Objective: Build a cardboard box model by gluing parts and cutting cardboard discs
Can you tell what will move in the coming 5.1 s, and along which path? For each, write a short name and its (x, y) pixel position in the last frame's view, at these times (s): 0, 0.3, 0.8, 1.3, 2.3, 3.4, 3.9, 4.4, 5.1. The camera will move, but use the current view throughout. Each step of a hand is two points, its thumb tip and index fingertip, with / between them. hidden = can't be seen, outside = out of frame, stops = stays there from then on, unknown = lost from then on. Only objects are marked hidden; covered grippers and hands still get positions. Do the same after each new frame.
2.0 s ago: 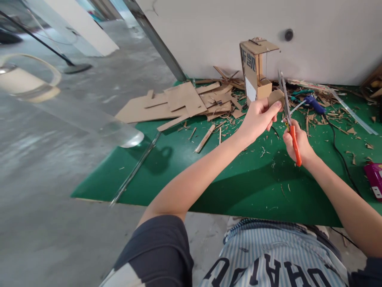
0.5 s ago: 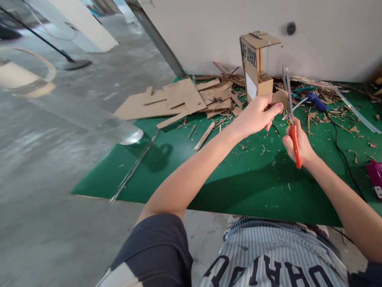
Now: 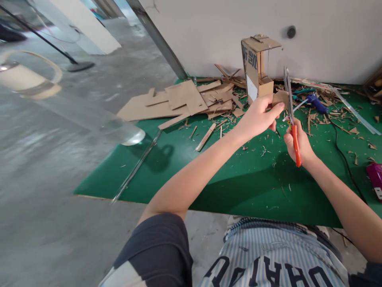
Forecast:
scissors with red and yellow handles: (292, 123) (293, 123) (291, 124) (293, 124) (291, 123) (290, 124) (299, 120) (301, 120) (294, 121)
small cardboard disc: (281, 100) (280, 101) (278, 102) (282, 100) (280, 103) (278, 106) (273, 97) (274, 96) (280, 94)
left hand: (286, 101)/(279, 113) (289, 99)/(276, 114) (282, 101)/(272, 113) (284, 99)/(275, 113) (283, 103)/(274, 113) (278, 108)/(271, 116) (276, 98)/(277, 90) (273, 90)/(267, 92) (279, 95)/(275, 96)
right hand: (282, 135)/(283, 121) (282, 139)/(282, 120) (280, 138)/(282, 122) (284, 138)/(284, 120) (282, 140)/(281, 120) (281, 137)/(281, 123) (289, 127)/(290, 123) (290, 130)/(290, 119) (285, 135)/(284, 120)

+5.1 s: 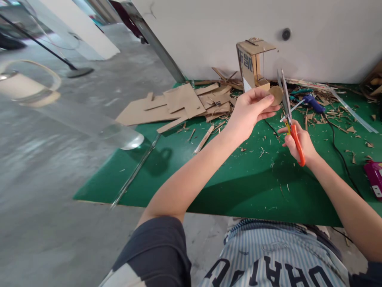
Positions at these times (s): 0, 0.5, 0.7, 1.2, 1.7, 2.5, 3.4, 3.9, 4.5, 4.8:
small cardboard disc: (275, 95) (275, 95) (276, 97) (277, 98) (276, 98) (276, 104) stops
left hand: (274, 96)/(271, 97) (276, 95)/(272, 97) (277, 98)/(272, 100) (279, 99)/(272, 104) (277, 98)/(272, 99) (279, 106)/(274, 102) (276, 103)/(272, 111) (272, 107)/(271, 111) (275, 98)/(273, 107) (277, 102)/(270, 111)

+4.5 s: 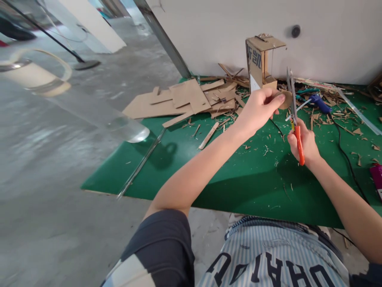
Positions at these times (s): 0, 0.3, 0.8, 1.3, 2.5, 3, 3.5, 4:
scissors with red and yellow handles: (295, 123) (295, 124) (295, 125) (295, 126) (354, 115) (356, 86) (312, 121) hidden
small cardboard disc: (285, 100) (283, 101) (283, 103) (281, 104) (284, 92) (281, 92) (284, 95) (284, 122)
left hand: (283, 96)/(281, 105) (285, 100)/(278, 109) (283, 101)/(279, 111) (280, 103)/(280, 110) (280, 102)/(287, 82) (282, 104)/(278, 83) (276, 104)/(285, 87) (281, 131)/(284, 120)
right hand: (284, 133)/(287, 120) (284, 139)/(287, 118) (281, 138)/(286, 121) (282, 139)/(286, 124) outside/(324, 119) (373, 63)/(325, 89) (318, 106)/(303, 119) unknown

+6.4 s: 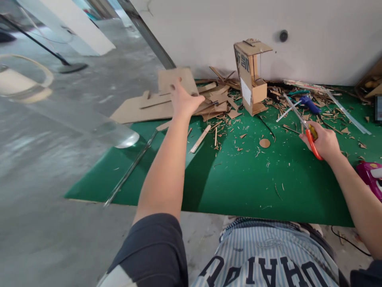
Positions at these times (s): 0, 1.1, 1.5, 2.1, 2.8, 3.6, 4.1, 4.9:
scissors with red and yellow handles: (305, 128) (303, 128) (304, 126) (306, 101) (289, 112) (287, 120) stops
large notched cardboard sheet: (178, 83) (213, 27) (235, 29) (301, 43) (330, 51) (322, 59) (320, 51) (316, 48)
left hand: (203, 94)/(179, 75) (231, 103)/(227, 89) (244, 105)/(240, 99) (268, 119)/(274, 116) (259, 113)/(263, 102) (260, 114)/(260, 112) (254, 113)/(260, 108) (254, 111)/(254, 111)
right hand: (300, 135)/(305, 124) (292, 137)/(295, 126) (292, 133)/(296, 124) (278, 97)/(289, 88) (275, 92)/(277, 79) (267, 107)/(263, 95) (269, 106)/(273, 104) (271, 102)/(279, 108)

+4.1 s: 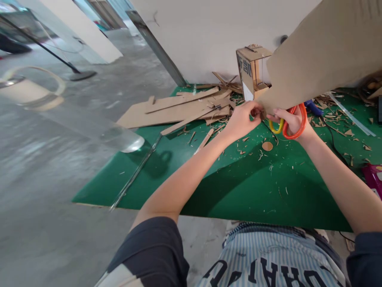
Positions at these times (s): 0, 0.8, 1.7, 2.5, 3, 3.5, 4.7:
left hand: (257, 116)/(262, 112) (257, 114)/(257, 114) (255, 111)/(257, 112) (261, 115)/(260, 115) (261, 118)/(261, 121) (265, 114)/(264, 118) (307, 195)/(304, 201)
right hand: (272, 109)/(276, 107) (274, 105)/(281, 111) (281, 100)/(285, 103) (272, 109)/(278, 116) (269, 112)/(275, 120) (265, 116)/(273, 119) unknown

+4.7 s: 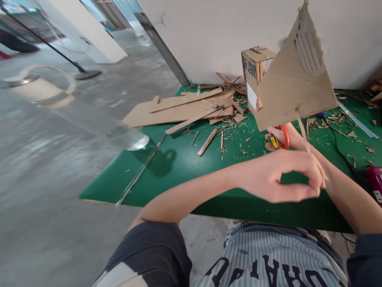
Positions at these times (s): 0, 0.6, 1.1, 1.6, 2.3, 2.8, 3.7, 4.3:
scissors with red and yellow handles: hidden (282, 135) (285, 132) (285, 132) (289, 137) (295, 124) (288, 128) (281, 132)
large notched cardboard sheet: hidden (312, 82) (324, 83) (326, 83) (330, 83) (285, 19) (324, 41) (253, 31)
left hand: (312, 194)/(309, 200) (272, 126)/(265, 124) (239, 114)/(239, 105) (261, 117)/(260, 119) (260, 110)/(257, 106) (249, 86)/(248, 85) (265, 101)/(256, 101) (241, 104)/(235, 101)

